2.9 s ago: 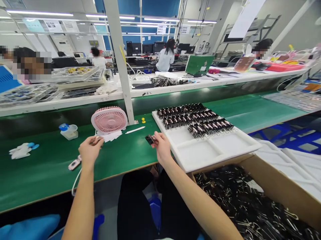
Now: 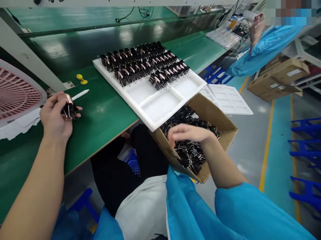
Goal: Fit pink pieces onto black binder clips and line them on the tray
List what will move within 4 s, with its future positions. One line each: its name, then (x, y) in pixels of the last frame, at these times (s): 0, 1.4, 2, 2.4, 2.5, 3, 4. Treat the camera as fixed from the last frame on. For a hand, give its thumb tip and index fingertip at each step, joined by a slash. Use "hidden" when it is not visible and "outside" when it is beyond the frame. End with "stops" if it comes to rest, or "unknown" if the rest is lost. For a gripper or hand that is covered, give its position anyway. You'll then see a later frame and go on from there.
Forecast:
small pink casing piece: (67, 101) (75, 109) (79, 113) (77, 111) (75, 112) (78, 115) (73, 121)
black binder clip: (69, 111) (76, 119) (73, 117) (71, 117) (68, 118) (71, 118) (69, 124)
black binder clip: hidden (140, 96) (88, 106) (92, 102) (94, 104) (94, 110) (87, 119)
left hand: (73, 100)/(65, 95) (80, 109)/(83, 108) (87, 114)/(87, 109) (85, 113)/(84, 108) (82, 113)/(81, 107) (85, 115)/(86, 108) (73, 110)/(75, 106)
right hand: (169, 135)/(168, 140) (142, 101)/(144, 105) (87, 97)/(90, 106) (90, 83)/(92, 100) (91, 82)/(95, 100) (90, 92)/(95, 106) (76, 111)/(79, 116)

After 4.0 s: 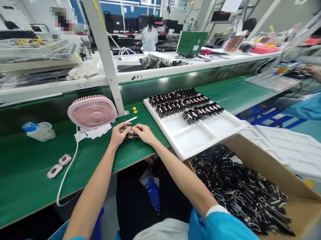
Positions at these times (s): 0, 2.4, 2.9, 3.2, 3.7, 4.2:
small pink casing piece: (131, 134) hidden hidden hidden (185, 117) (185, 117)
small pink casing piece: hidden (66, 164) (74, 150) (135, 139) (136, 130) (137, 128)
left hand: (132, 127)/(132, 125) (72, 162)/(69, 161) (84, 151)/(79, 149) (136, 140)/(135, 136) (138, 130)/(137, 128) (141, 130)/(139, 127)

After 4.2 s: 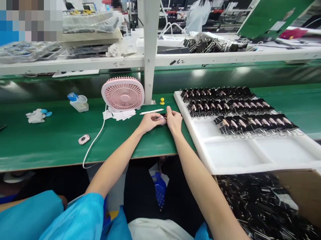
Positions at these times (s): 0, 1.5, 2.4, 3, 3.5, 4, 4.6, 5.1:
small pink casing piece: (161, 119) (156, 111) (160, 111) (163, 119) (162, 123) (161, 120) (158, 120) (157, 122)
black binder clip: (166, 117) (161, 116) (157, 116) (158, 124) (155, 122) (153, 119) (151, 117) (151, 119)
black binder clip: hidden hidden hidden (235, 136) (168, 121) (165, 117) (163, 121) (162, 122)
left hand: (166, 122)/(164, 119) (163, 112)/(157, 106) (166, 113)/(160, 108) (164, 120)/(163, 116) (163, 125)/(163, 121) (163, 123)/(162, 119) stops
right hand: (168, 106)/(166, 117) (169, 121)/(164, 131) (253, 202)/(256, 202) (250, 138)/(243, 145) (172, 116)/(168, 119) (170, 106)/(164, 117) (168, 109)/(164, 118) (166, 110)/(163, 120)

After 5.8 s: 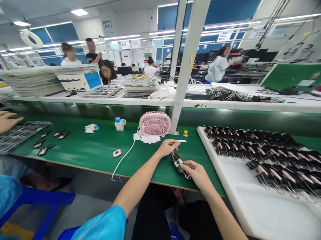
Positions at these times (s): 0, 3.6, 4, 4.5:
small pink casing piece: (178, 163) (254, 164) stops
small pink casing piece: (117, 153) (173, 149) (182, 146) (180, 146)
left hand: (180, 143)/(180, 146) (193, 155)/(188, 149) (194, 152)/(190, 145) (193, 152)/(189, 146)
right hand: (179, 163)/(180, 166) outside outside outside

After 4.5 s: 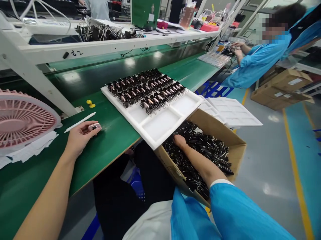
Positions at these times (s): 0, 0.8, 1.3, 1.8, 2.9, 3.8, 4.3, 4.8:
small pink casing piece: (95, 127) (88, 129) (90, 129) (84, 129) (79, 125) (83, 123) (89, 124) (87, 133)
black binder clip: hidden (130, 127) (91, 122) (98, 122) (87, 129) (83, 131) (86, 133) (80, 141)
left hand: (101, 129)/(98, 123) (91, 129)/(92, 124) (93, 131)/(92, 126) (88, 128)/(87, 124) (86, 125)/(80, 119) (89, 123)/(83, 119) (92, 125)/(88, 119) (90, 133)/(90, 128)
right hand: (173, 139)/(173, 138) (131, 124)/(134, 129) (90, 115)/(96, 123) (99, 106)/(100, 120) (87, 121)/(97, 132) (179, 143)/(178, 141) unknown

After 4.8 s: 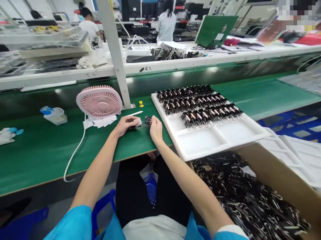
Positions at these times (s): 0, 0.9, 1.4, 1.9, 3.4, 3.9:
small pink casing piece: (137, 122) (140, 124) (137, 123) (137, 125) (185, 118) (183, 120)
black binder clip: (132, 125) (133, 123) (129, 121) (130, 122) (181, 116) (180, 116)
black binder clip: (148, 121) (144, 121) (143, 123) (142, 125) (186, 123) (184, 125)
left hand: (140, 122)/(140, 119) (142, 125)/(142, 122) (138, 122)/(138, 118) (139, 124)/(139, 120) (130, 111)/(136, 113) (131, 111)/(136, 113)
right hand: (153, 113)/(152, 124) (146, 109)/(144, 120) (145, 112)/(145, 123) (144, 114)/(143, 123) (184, 121)/(186, 120) (189, 119)/(191, 118)

